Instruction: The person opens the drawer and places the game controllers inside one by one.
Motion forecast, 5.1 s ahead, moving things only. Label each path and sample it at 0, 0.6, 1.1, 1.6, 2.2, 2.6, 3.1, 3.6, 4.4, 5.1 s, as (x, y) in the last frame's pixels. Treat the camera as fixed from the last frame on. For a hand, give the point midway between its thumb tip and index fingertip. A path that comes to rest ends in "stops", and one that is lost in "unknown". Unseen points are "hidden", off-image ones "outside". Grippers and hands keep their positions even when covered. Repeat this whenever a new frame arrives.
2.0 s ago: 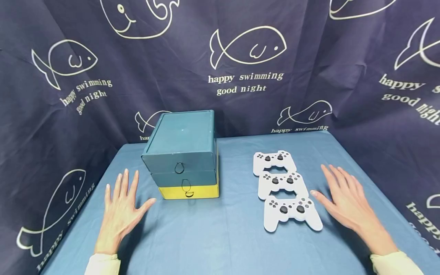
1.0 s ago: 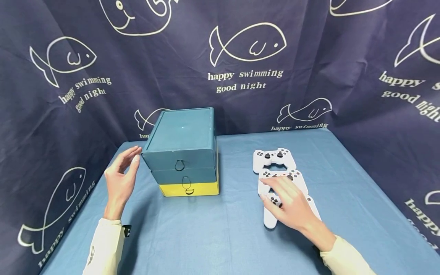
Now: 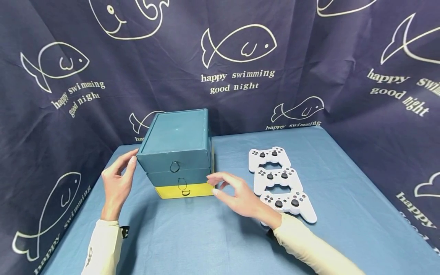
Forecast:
teal plastic drawer with ring pull: (174, 161) (174, 161) (174, 161) (174, 161) (174, 160) (173, 164) (173, 169) (171, 174) (169, 182) (168, 189)
right hand: (215, 185) (195, 176) (182, 175) (175, 175) (174, 175) (174, 181) (173, 188) (172, 195) (172, 207) (171, 216)

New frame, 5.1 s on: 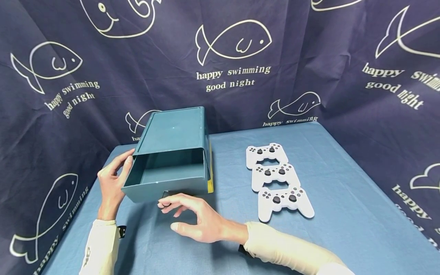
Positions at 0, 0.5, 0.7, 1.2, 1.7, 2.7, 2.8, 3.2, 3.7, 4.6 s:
teal plastic drawer with ring pull: (165, 189) (164, 194) (164, 197) stops
right hand: (169, 215) (168, 222) (168, 225) unknown

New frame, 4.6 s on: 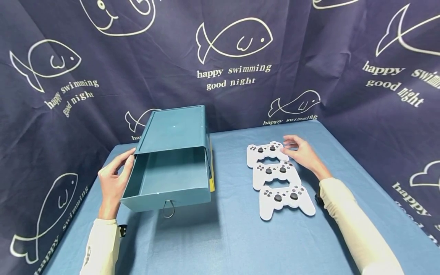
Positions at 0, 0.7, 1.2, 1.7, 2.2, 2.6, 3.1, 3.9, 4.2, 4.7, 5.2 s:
white game controller: (266, 150) (266, 150) (266, 150) (266, 149) (266, 150) (267, 149) (268, 147) (268, 142) (264, 143) (256, 145) (251, 147)
right hand: (287, 143) (284, 147) (283, 149) (281, 149) (282, 150) (283, 150) (284, 148) (286, 144) (283, 144) (277, 145) (273, 147)

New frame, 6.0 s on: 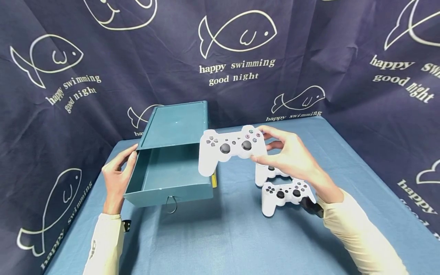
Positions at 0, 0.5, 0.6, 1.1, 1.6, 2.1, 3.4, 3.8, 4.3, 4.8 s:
white game controller: (234, 145) (215, 149) (212, 150) (197, 151) (185, 152) (178, 154) (169, 161) (171, 164) stops
right hand: (257, 144) (239, 149) (236, 149) (222, 150) (211, 152) (204, 152) (193, 160) (194, 164) stops

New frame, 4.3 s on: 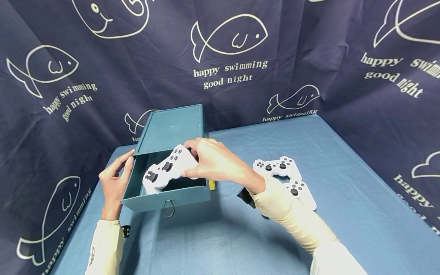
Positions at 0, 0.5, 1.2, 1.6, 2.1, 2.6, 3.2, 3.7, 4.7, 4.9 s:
right hand: (188, 167) (187, 169) (189, 165) (187, 163) (191, 174) (190, 212) (177, 222) (171, 222) (166, 223) (166, 223)

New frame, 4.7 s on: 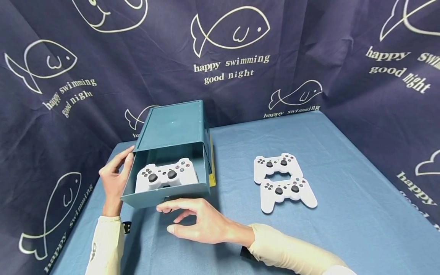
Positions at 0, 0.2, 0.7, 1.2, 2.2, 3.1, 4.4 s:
teal plastic drawer with ring pull: (166, 195) (166, 194) (166, 187) (167, 176) (170, 165) (171, 157) (171, 155)
right hand: (166, 221) (165, 220) (165, 211) (166, 199) (168, 184) (169, 173) (169, 170)

